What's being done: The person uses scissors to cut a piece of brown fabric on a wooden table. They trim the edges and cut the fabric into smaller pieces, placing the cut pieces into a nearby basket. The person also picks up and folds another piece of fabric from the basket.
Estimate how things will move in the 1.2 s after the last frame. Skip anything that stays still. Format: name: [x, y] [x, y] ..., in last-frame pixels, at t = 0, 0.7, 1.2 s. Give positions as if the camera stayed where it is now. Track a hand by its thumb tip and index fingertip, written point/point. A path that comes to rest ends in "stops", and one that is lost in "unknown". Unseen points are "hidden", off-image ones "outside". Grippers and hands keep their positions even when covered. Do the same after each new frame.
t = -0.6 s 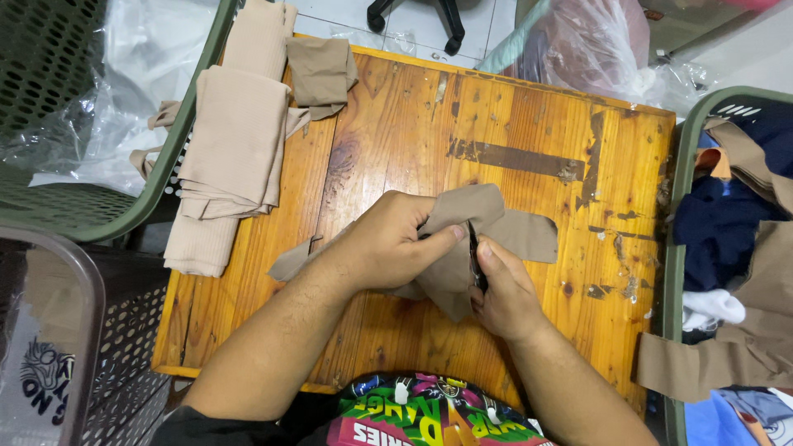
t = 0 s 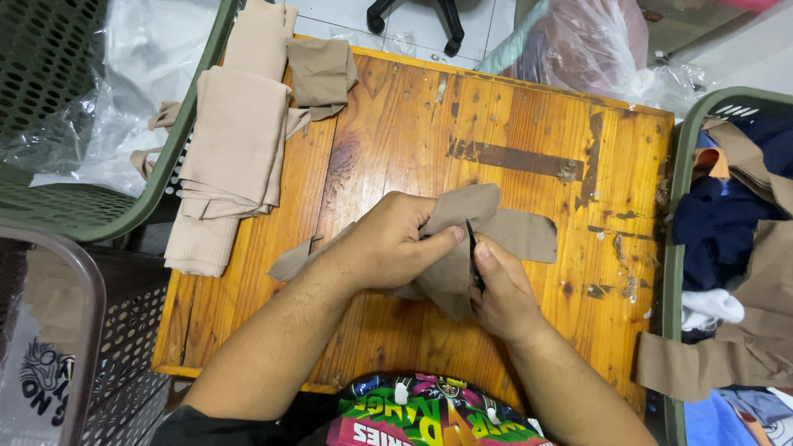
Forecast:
left hand: [451, 233]/[451, 245] [455, 220]/[446, 231] [452, 215]/[446, 227]
right hand: [479, 245]/[449, 259] [480, 244]/[468, 275] [480, 243]/[461, 271]

